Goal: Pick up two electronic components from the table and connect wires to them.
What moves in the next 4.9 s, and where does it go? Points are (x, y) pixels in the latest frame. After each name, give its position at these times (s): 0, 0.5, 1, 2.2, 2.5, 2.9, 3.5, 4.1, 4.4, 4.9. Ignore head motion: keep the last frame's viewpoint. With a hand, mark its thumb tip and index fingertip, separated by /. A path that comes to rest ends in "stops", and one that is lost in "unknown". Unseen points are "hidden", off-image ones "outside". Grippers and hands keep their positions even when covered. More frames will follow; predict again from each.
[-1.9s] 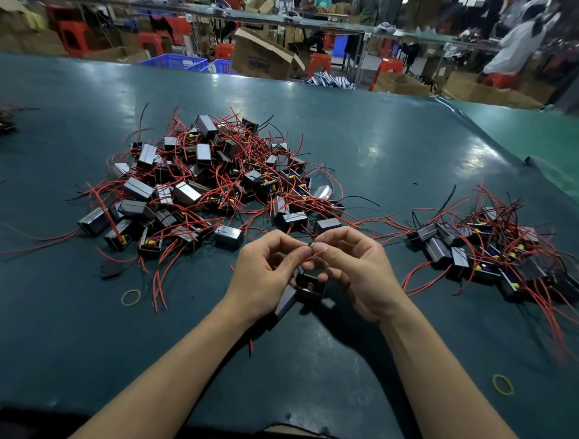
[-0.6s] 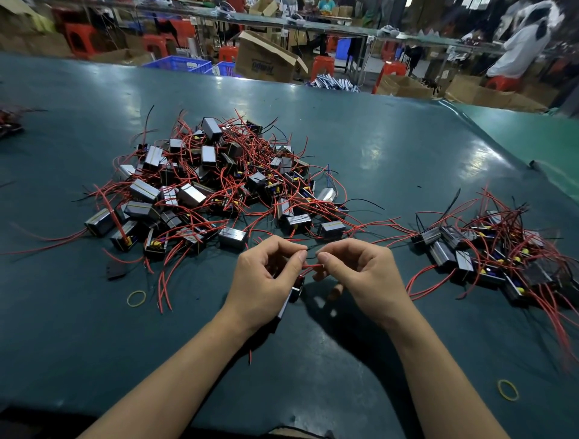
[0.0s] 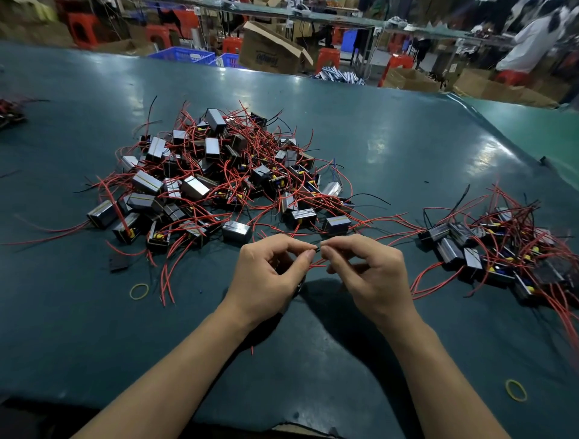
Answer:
black box component with red wires: (297, 288) (297, 287) (298, 287) (296, 283) hidden hidden hidden hidden hidden (299, 275)
left hand: (312, 252)/(316, 251) (310, 259)/(314, 258) (311, 258)/(315, 259) (306, 254)/(309, 253) (308, 259)/(312, 257) (309, 259)/(312, 259) (306, 249)/(311, 249) (311, 254)/(316, 251) (312, 253)/(315, 251) (292, 239)/(297, 229)
right hand: (325, 249)/(324, 243) (325, 253)/(321, 244) (322, 254)/(322, 256) (318, 251)/(323, 253) (327, 251)/(319, 241) (321, 256)/(320, 255) (314, 247)/(319, 262) (322, 249)/(325, 252) (323, 247)/(331, 263) (316, 252)/(317, 253)

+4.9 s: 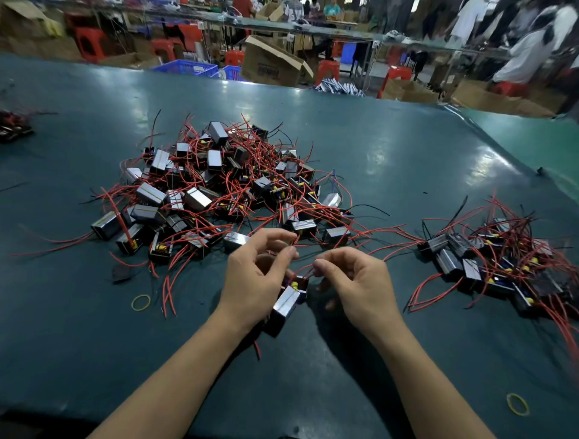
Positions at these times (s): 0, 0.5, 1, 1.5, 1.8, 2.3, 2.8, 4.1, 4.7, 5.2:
black box component with red wires: (283, 306) (292, 308) (292, 307) (291, 307) (295, 301) (290, 299) (280, 302) (275, 296) (282, 296) (278, 300)
black box component with red wires: (299, 287) (302, 288) (303, 285) (303, 282) (305, 281) (302, 279) (297, 280) (293, 274) (297, 275) (299, 280)
left hand: (292, 251)/(297, 241) (303, 264)/(311, 261) (302, 264)/(309, 261) (304, 262)/(309, 260) (293, 255)/(295, 252) (290, 253)/(292, 249) (286, 249)/(289, 248) (279, 245)/(284, 243) (288, 257)/(293, 256) (288, 257)/(288, 257)
right hand: (315, 263)/(316, 265) (318, 255)/(320, 260) (328, 253)/(328, 269) (322, 255)/(329, 229) (332, 256)/(326, 242) (340, 253)/(360, 212) (357, 250)/(411, 205) (371, 244)/(375, 228) (341, 247)/(339, 240) (340, 244)/(337, 238)

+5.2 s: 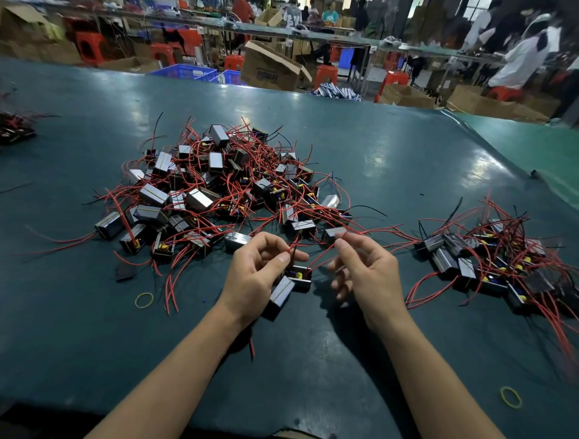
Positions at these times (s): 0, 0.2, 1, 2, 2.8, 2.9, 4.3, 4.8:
black box component with red wires: (279, 296) (277, 295) (276, 285) (272, 283) (270, 293) (269, 292) (268, 305) hidden
black box component with red wires: (299, 277) (298, 279) (290, 275) (286, 272) (295, 270) (296, 271) (285, 288) (296, 294)
left hand: (288, 254)/(288, 255) (288, 251)/(289, 252) (283, 246)/(284, 246) (277, 244)/(281, 242) (279, 250)/(283, 247) (276, 249)/(280, 246) (280, 266)/(282, 263) (287, 266)/(287, 266)
right hand: (339, 242)/(336, 237) (340, 241)/(334, 252) (365, 234)/(366, 234) (364, 241)/(373, 228) (372, 235)/(364, 238) (375, 235)/(366, 238) (278, 257)/(267, 262) (292, 258)/(283, 257)

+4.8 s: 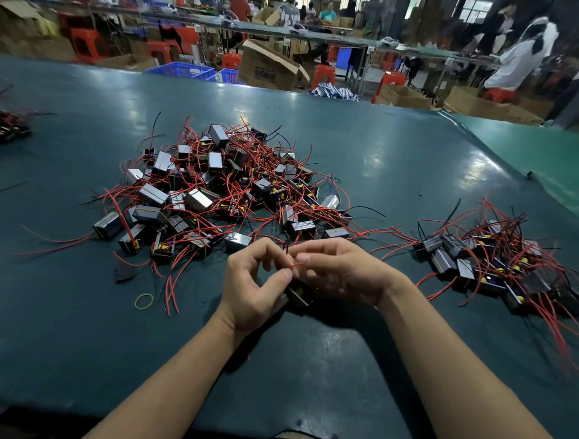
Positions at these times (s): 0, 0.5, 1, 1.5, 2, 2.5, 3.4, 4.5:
black box component with red wires: (298, 296) (297, 279) (288, 276) hidden hidden hidden hidden hidden
left hand: (288, 268)/(288, 268) (297, 254)/(298, 250) (297, 254)/(299, 245) (296, 254)/(298, 251) (301, 262)/(304, 262) (296, 259)/(301, 258) (298, 259)/(301, 257) (302, 258)/(305, 255)
right hand: (294, 260)/(284, 259) (306, 248)/(312, 246) (311, 247)/(310, 248) (312, 250)/(310, 248) (318, 255)/(312, 256) (310, 249)/(321, 263) (314, 248)/(316, 267) (321, 251)/(326, 268)

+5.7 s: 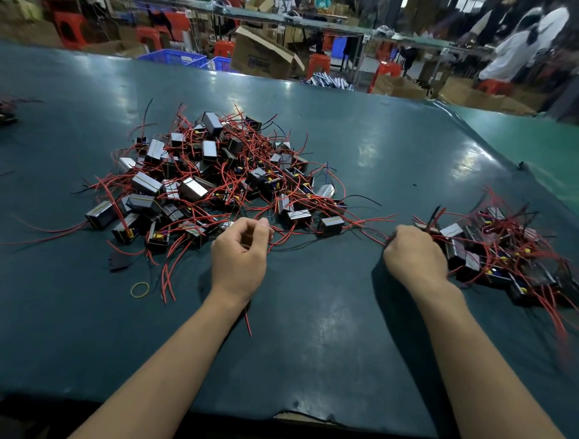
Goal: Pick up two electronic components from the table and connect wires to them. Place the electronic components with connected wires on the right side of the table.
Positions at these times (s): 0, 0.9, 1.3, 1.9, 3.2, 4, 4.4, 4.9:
black box component with red and black wires: (331, 224) (314, 197) (302, 261) (336, 247) (341, 267) (353, 284) (354, 281) (342, 287)
black box component with yellow parts and red wires: (299, 218) (299, 218) (299, 218) (297, 223) (281, 219) (299, 268) (295, 265) (293, 258)
left hand: (263, 218)/(271, 235) (275, 218)/(282, 221) (299, 243)/(304, 240) (298, 218)/(296, 210) (276, 212)/(283, 195) (314, 260)/(316, 233) (306, 261)/(313, 253) (316, 247)/(309, 238)
right hand: (400, 246)/(399, 244) (318, 197)/(316, 196) (303, 241)/(297, 235) (345, 219)/(340, 234) (333, 226)/(328, 226) (340, 222)/(327, 227) (367, 216)/(347, 222) (352, 215)/(336, 210)

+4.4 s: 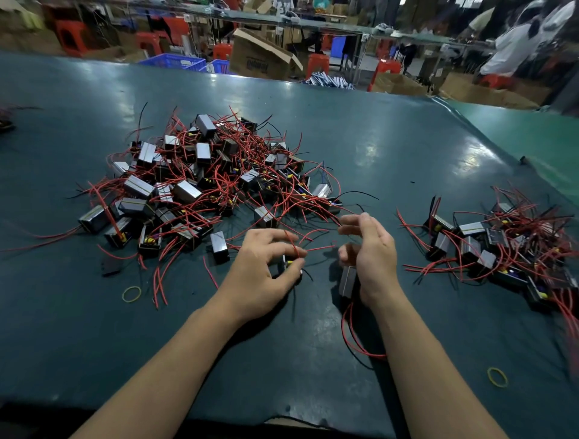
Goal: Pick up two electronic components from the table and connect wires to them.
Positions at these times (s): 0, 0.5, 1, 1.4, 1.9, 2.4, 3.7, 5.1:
black box component with red and black wires: (347, 282) (334, 288) (331, 295) (321, 308) (316, 297) (316, 299) (317, 300) (305, 298)
black box component with yellow parts and red wires: (288, 267) (286, 260) (284, 252) (303, 272) (299, 259) (297, 275) (290, 277) (277, 282)
left hand: (298, 262)/(305, 254) (309, 248)/(301, 238) (303, 224)/(298, 224) (315, 236)/(318, 236) (299, 215)/(291, 220) (307, 233)/(309, 235) (309, 237)/(310, 235) (294, 236)/(303, 233)
right hand: (361, 215)/(340, 222) (345, 214)/(329, 210) (346, 223)/(333, 213) (319, 239)/(314, 231) (328, 225)/(330, 222) (321, 227)/(324, 226) (312, 233)/(312, 228) (320, 234)/(320, 231)

